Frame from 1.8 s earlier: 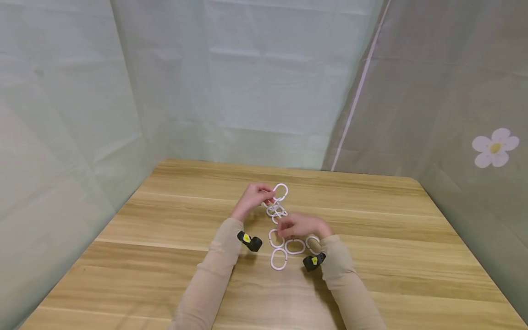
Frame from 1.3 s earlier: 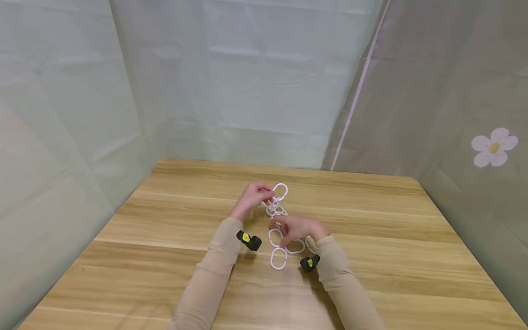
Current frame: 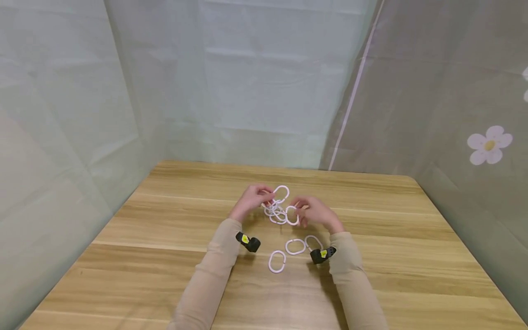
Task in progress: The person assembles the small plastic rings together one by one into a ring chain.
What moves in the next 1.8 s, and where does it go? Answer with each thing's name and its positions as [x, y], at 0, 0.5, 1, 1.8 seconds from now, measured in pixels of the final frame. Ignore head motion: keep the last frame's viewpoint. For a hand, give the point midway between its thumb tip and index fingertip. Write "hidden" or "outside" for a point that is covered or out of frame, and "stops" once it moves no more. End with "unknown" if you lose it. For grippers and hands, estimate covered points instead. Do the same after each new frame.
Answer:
white plastic ring: [280, 194] [288, 197] [290, 197] [291, 201]
white plastic ring: [292, 215] [296, 208] [297, 207] [303, 194]
left hand: [266, 195] [274, 196] [275, 196] [277, 201]
right hand: [284, 211] [289, 203] [290, 203] [298, 190]

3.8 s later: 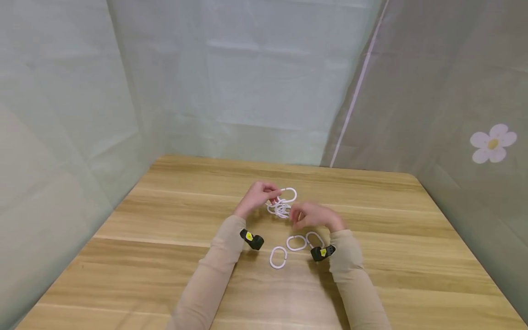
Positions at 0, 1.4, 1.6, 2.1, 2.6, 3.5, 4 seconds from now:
white plastic ring: [278, 258] [273, 237] [277, 226] [289, 203] [296, 190] stops
right hand: [284, 226] [267, 231] [272, 219] [284, 198] [291, 187] stops

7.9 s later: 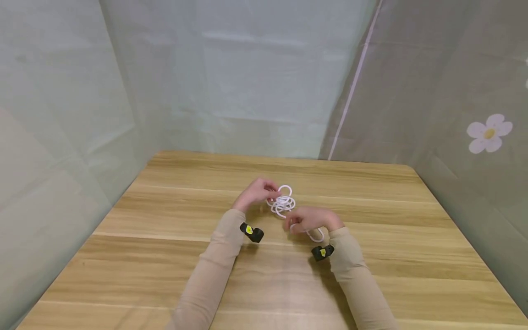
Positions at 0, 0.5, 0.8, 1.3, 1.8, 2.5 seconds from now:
white plastic ring: [285, 192] [286, 195] [286, 195] [287, 194] [291, 189] [295, 187]
white plastic ring: [299, 228] [301, 204] [307, 191] [302, 188] [299, 190] [301, 185]
left hand: [271, 195] [273, 197] [274, 197] [274, 196] [277, 191] [282, 190]
right hand: [281, 232] [287, 204] [296, 187] [299, 185] stops

